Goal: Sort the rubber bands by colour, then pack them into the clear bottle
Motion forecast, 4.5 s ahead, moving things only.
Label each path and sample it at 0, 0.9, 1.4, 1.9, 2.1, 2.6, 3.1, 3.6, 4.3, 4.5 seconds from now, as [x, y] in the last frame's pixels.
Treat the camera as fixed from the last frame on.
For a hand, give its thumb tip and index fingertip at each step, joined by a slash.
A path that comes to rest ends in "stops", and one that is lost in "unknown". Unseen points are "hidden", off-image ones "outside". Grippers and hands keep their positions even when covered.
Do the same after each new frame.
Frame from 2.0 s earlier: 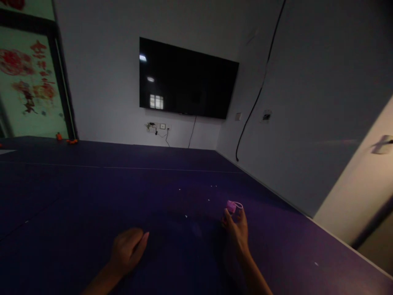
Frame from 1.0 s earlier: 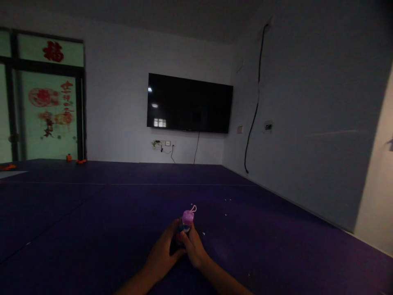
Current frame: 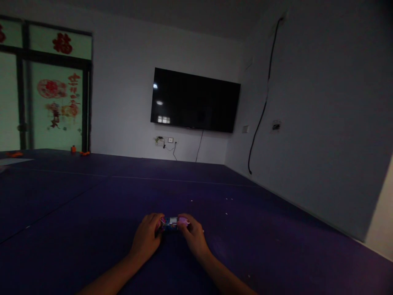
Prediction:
clear plastic bottle with label: [170, 223] [168, 223] [167, 222] [168, 225] [167, 222] [165, 222] [168, 221] [163, 216] stops
pink bottle cap with loop: [182, 222] [181, 222] [180, 221] [182, 228] [180, 225] [179, 223] [183, 224] [206, 215] [213, 217] [214, 217]
bunch of colourful rubber bands: [165, 223] [163, 223] [162, 222] [164, 223] [162, 221] [161, 221] [163, 221] [157, 217] stops
left hand: [159, 230]/[166, 218] [158, 229]/[163, 218] [155, 229]/[162, 217] [154, 231]/[166, 216] [154, 228]/[162, 214] [153, 228]/[160, 215] [155, 229]/[163, 216] [153, 225]/[156, 212] stops
right hand: [179, 223]/[177, 220] [182, 219]/[179, 214] [177, 224]/[177, 217] [175, 226]/[175, 227] [175, 231]/[174, 219] [176, 229]/[176, 218] [177, 227]/[175, 218] [200, 212]/[203, 207] [211, 214]/[212, 207] [199, 216]/[196, 211]

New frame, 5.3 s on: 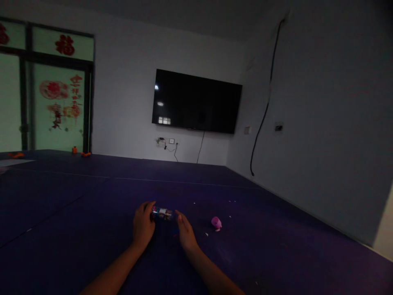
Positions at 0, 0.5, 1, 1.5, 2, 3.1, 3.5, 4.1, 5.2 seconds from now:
clear plastic bottle with label: [163, 214] [166, 218] [173, 209] [170, 209] [167, 209] [171, 209] [169, 208] [160, 207] [161, 209]
bunch of colourful rubber bands: [160, 214] [162, 215] [172, 204] [169, 203] [166, 204] [170, 203] [169, 203] [157, 202] [158, 205]
left hand: [148, 218]/[157, 202] [151, 217]/[159, 198] [172, 220]/[171, 208] [171, 217]/[170, 208] [169, 215]/[168, 207] [170, 218]/[168, 206] [169, 216]/[167, 206] [163, 210]/[162, 209] [164, 211]/[163, 211]
right hand: [180, 215]/[175, 210] [168, 226]/[170, 217] [172, 225]/[174, 210] [182, 216]/[179, 212] [182, 216]/[174, 211] [175, 222]/[176, 204] [178, 219]/[177, 206] [171, 235]/[164, 217] [167, 240]/[166, 214]

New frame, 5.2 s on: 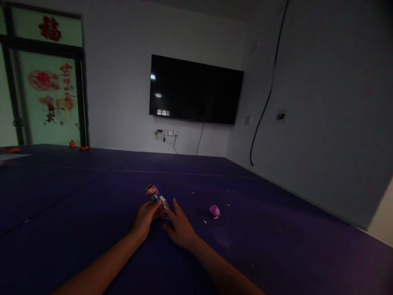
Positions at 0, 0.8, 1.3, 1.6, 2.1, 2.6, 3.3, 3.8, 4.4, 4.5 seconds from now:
right hand: [166, 229]/[164, 204] [168, 224]/[164, 209] [174, 209]/[170, 218] [174, 208]/[169, 217] [169, 215]/[164, 219] [176, 207]/[168, 214] [172, 208]/[167, 221] [165, 220]/[161, 217] [161, 226]/[164, 204] [161, 226]/[164, 204]

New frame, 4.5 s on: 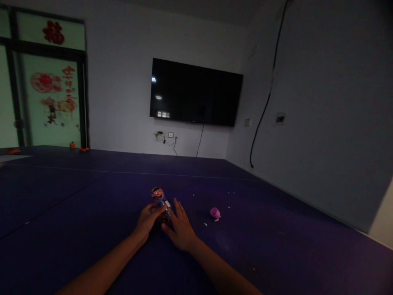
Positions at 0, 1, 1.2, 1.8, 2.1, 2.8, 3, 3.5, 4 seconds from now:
clear plastic bottle with label: [163, 202] [155, 202] [155, 202] [162, 202] [162, 202] [157, 201] [154, 202] [154, 201] [164, 204]
bunch of colourful rubber bands: [160, 198] [152, 199] [151, 198] [159, 198] [159, 198] [153, 198] [151, 200] [152, 197] [162, 200]
left hand: [166, 206]/[164, 205] [161, 204]/[157, 203] [160, 203]/[157, 203] [165, 206]/[163, 205] [166, 207]/[163, 204] [161, 203]/[156, 203] [160, 202]/[155, 203] [159, 201]/[154, 203] [167, 208]/[164, 205]
right hand: [161, 228]/[165, 207] [166, 223]/[165, 215] [168, 220]/[167, 214] [163, 230]/[165, 207] [163, 230]/[165, 209] [167, 224]/[167, 214] [168, 221]/[165, 218] [167, 221]/[165, 216] [162, 229]/[164, 207]

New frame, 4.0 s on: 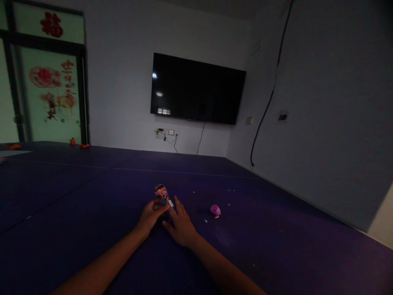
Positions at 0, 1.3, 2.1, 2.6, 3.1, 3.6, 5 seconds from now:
clear plastic bottle with label: [166, 201] [155, 198] [152, 196] [153, 194] [155, 195] [161, 198] [160, 195]
bunch of colourful rubber bands: [163, 197] [157, 203] [159, 206] [160, 207] [158, 204] [162, 203] [165, 211]
left hand: [169, 205]/[165, 202] [160, 200]/[156, 198] [159, 198]/[153, 197] [159, 198]/[153, 196] [160, 199]/[156, 196] [166, 203]/[162, 199] [166, 202]/[161, 196]
right hand: [163, 225]/[165, 204] [177, 207]/[172, 211] [177, 206]/[172, 216] [180, 207]/[177, 214] [166, 221]/[164, 207] [162, 226]/[165, 205] [179, 218]/[172, 205]

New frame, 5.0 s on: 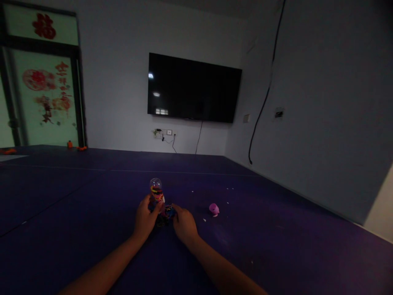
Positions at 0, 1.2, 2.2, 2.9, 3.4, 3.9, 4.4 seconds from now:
left hand: [163, 202]/[159, 196] [160, 201]/[157, 196] [162, 200]/[158, 196] [155, 197]/[152, 196] [156, 197]/[153, 196] [164, 203]/[160, 196] [160, 199]/[157, 196]
right hand: [177, 217]/[170, 205] [177, 218]/[164, 208] [165, 220]/[161, 201] [166, 215]/[161, 208] [164, 219]/[159, 202] stops

